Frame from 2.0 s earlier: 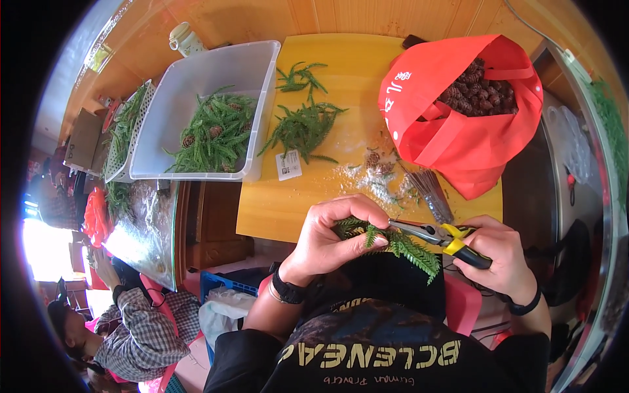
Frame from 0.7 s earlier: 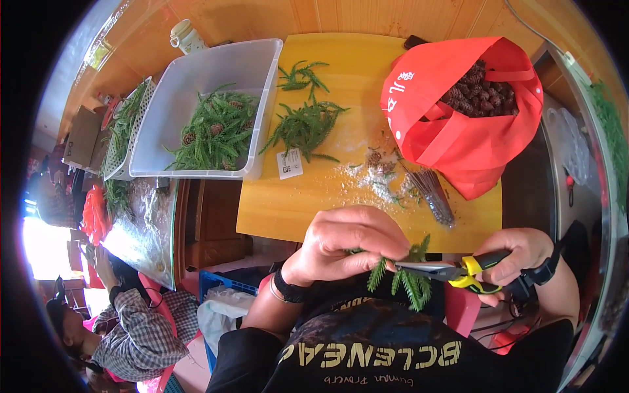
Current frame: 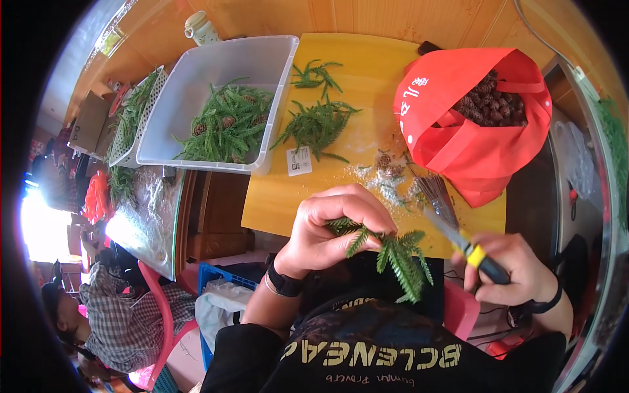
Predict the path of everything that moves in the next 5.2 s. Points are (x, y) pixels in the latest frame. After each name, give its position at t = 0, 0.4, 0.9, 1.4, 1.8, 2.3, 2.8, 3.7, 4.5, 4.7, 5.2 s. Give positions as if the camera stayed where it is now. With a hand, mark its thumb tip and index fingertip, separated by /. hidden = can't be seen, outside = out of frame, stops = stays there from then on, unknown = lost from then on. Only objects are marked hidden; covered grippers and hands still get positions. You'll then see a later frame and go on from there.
yellow and black pliers: (470, 250) (448, 230) (448, 234) (449, 235) (450, 234) (447, 239) (451, 235) (448, 246) (452, 239) (449, 238) (445, 233)
green pine sprig with cone: (386, 246) (393, 236) (390, 237) (391, 236) (391, 237) (392, 242) (391, 253) (382, 274) (391, 229) (394, 226) (394, 215)
left hand: (380, 252)/(377, 236) (391, 231)/(383, 223) (389, 233)/(388, 225) (389, 231)/(389, 225) (389, 232)/(389, 226) (389, 237)/(390, 231) (387, 250)/(386, 226) (385, 263)/(382, 248) (389, 236)/(380, 229) (388, 236)/(381, 231) (388, 225)/(379, 220)
right hand: (476, 299)/(474, 285) (455, 267)/(470, 245) (455, 265)/(474, 248) (460, 265)/(481, 253) (456, 272)/(475, 250) (454, 271)/(469, 249) (460, 268)/(469, 241) (460, 261)/(484, 245) (461, 273)/(480, 254) (460, 271)/(479, 254) (452, 273)/(468, 254)

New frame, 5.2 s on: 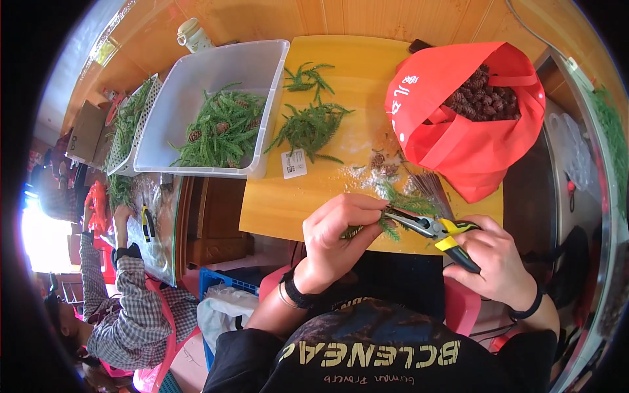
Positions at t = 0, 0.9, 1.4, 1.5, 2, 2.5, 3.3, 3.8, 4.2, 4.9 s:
yellow and black pliers: (440, 230) (445, 231) (445, 228) (453, 220) (475, 213) (464, 206) (475, 213) stops
green pine sprig with cone: (387, 213) (389, 237) (386, 231) (389, 230) (233, 117) hidden hidden hidden hidden hidden
small brown pine cone: (376, 160) (376, 160) (376, 160) (376, 160) (376, 160) (376, 160) (371, 174) (344, 207) (348, 209) (377, 224)
left hand: (382, 223)/(372, 218) (387, 235)/(380, 224) (386, 228)/(382, 221) (388, 232)/(384, 219) (222, 126)/(213, 115) (335, 167)/(334, 150) (371, 185)/(377, 166) (348, 217)/(346, 195) (347, 213)/(348, 199) (383, 241)/(374, 207)
right hand: (449, 269)/(464, 250) (457, 268)/(464, 242) (458, 265)/(471, 245) (462, 272)/(473, 242) (484, 239)/(492, 230) (462, 224)/(466, 218) (402, 172)/(404, 167) (409, 164)/(411, 161) (390, 166)/(392, 160) (403, 232)/(416, 232)

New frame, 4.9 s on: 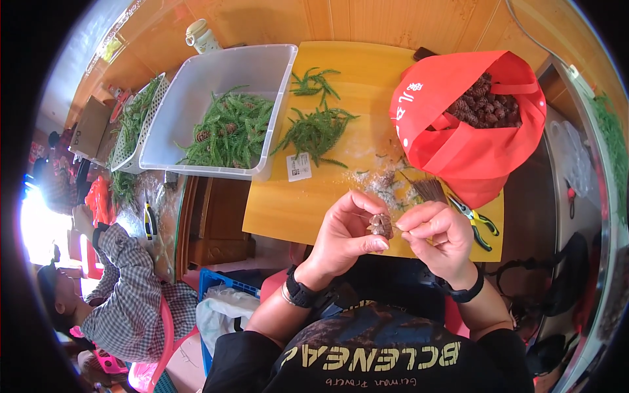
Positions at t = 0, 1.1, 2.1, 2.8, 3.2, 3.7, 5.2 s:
small brown pine cone: (380, 226) (383, 230) (388, 257) (391, 222) (394, 226) (400, 234) (398, 238)
left hand: (385, 243)/(377, 211) (366, 234)/(382, 217) (389, 253)/(395, 251) (386, 223)/(393, 213) (389, 228)/(396, 220) (395, 234)/(406, 225) (390, 237)/(396, 228)
right hand: (405, 235)/(417, 235) (400, 233)/(413, 231) (413, 252)/(406, 235) (411, 216)/(409, 208) (409, 219)/(410, 215) (417, 213)/(414, 210) (416, 238)/(403, 213)

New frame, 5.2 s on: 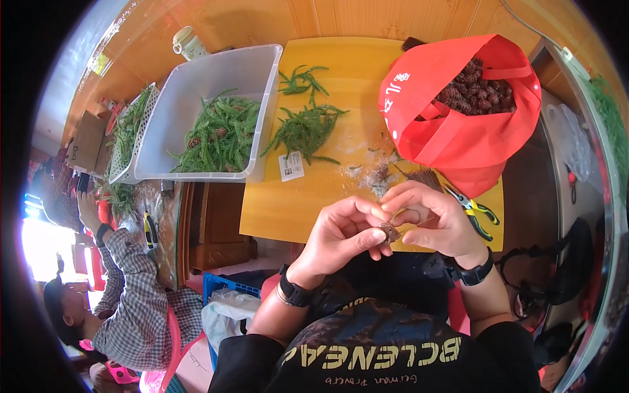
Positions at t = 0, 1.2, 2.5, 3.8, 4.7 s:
yellow and black pliers: (469, 206) (469, 206) (469, 206) (469, 204) (446, 228)
small brown pine cone: (387, 234) (394, 225) (400, 241) (386, 215) (386, 216)
thin brown wire: (395, 217) (404, 217) hidden (385, 193) (389, 190)
left hand: (379, 233)/(386, 223) (390, 232)/(390, 220) (395, 242)/(400, 232) (381, 216)/(383, 208) (379, 214)/(379, 202)
right hand: (406, 233)/(392, 207) (409, 227)/(412, 216) (411, 245)/(417, 231) (465, 218)/(473, 202) (446, 252)/(465, 244)

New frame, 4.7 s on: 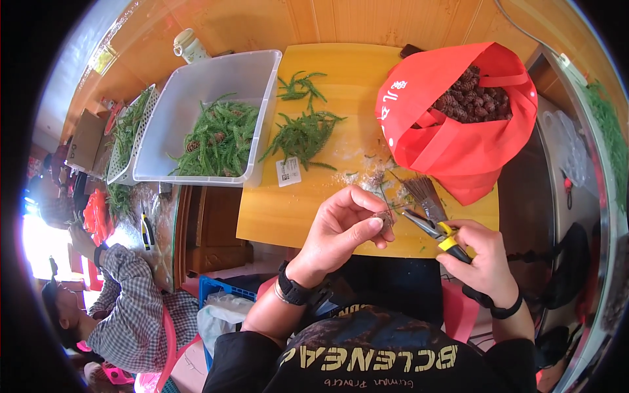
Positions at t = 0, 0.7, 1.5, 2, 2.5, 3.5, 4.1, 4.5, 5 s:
yellow and black pliers: (441, 234) (435, 235) (438, 231) (440, 228) (439, 227) (463, 212) stops
small brown pine cone: (382, 222) (387, 225) (392, 220) (388, 213) (386, 211) (403, 213) (404, 213) (417, 207) (408, 192)
thin brown wire: (385, 196) (392, 208) hidden hidden hidden hidden hidden hidden hidden
green branching pine sprig: hidden hidden hidden hidden hidden hidden (314, 135) (335, 162) (363, 183)
left hand: (375, 220)/(376, 209) (380, 225)/(383, 217) (382, 220)/(388, 210) (388, 222)/(388, 204) (384, 221)/(382, 204) (398, 222)/(393, 206) (331, 162)/(325, 148) (313, 158)/(316, 136) (331, 184)/(339, 147)
right hand: (442, 258)/(460, 250) (434, 258)/(454, 249) (434, 249)/(459, 248) (440, 247)/(458, 243) (439, 247)/(459, 244) (416, 213)/(403, 194) (410, 207)/(398, 202) (426, 197)/(412, 196) (381, 199)/(392, 183)

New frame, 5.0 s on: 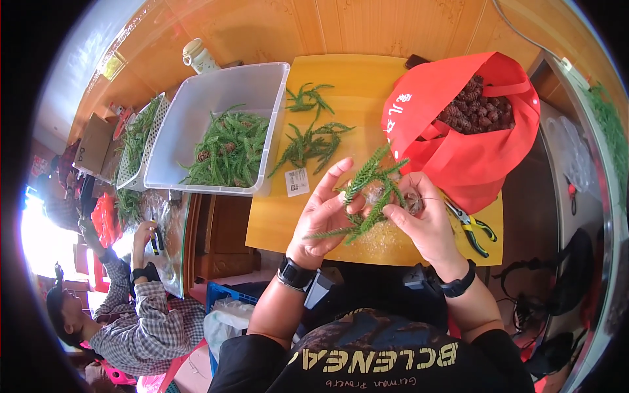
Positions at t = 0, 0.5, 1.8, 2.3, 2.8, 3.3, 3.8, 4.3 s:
small brown pine cone: (413, 203) (413, 215) (433, 220) (419, 224) (428, 220) (429, 233) hidden hidden
green branching pine sprig: (370, 195) (370, 205) (373, 220) (379, 231) (397, 209) (399, 217) (390, 218) (390, 225)
left hand: (339, 196)/(347, 159) (372, 207)/(378, 192) (376, 213)/(377, 201) (387, 225)/(386, 209) (400, 235)/(384, 211) (399, 230)/(394, 218) (385, 227)/(376, 224) (381, 238)/(372, 233)
right hand: (386, 210)/(397, 194) (387, 220)/(399, 206) (403, 224)/(415, 195) (398, 219)/(399, 219) (408, 210)/(408, 211) (405, 226)/(410, 221) (421, 229)/(427, 209) (472, 241)/(479, 216)

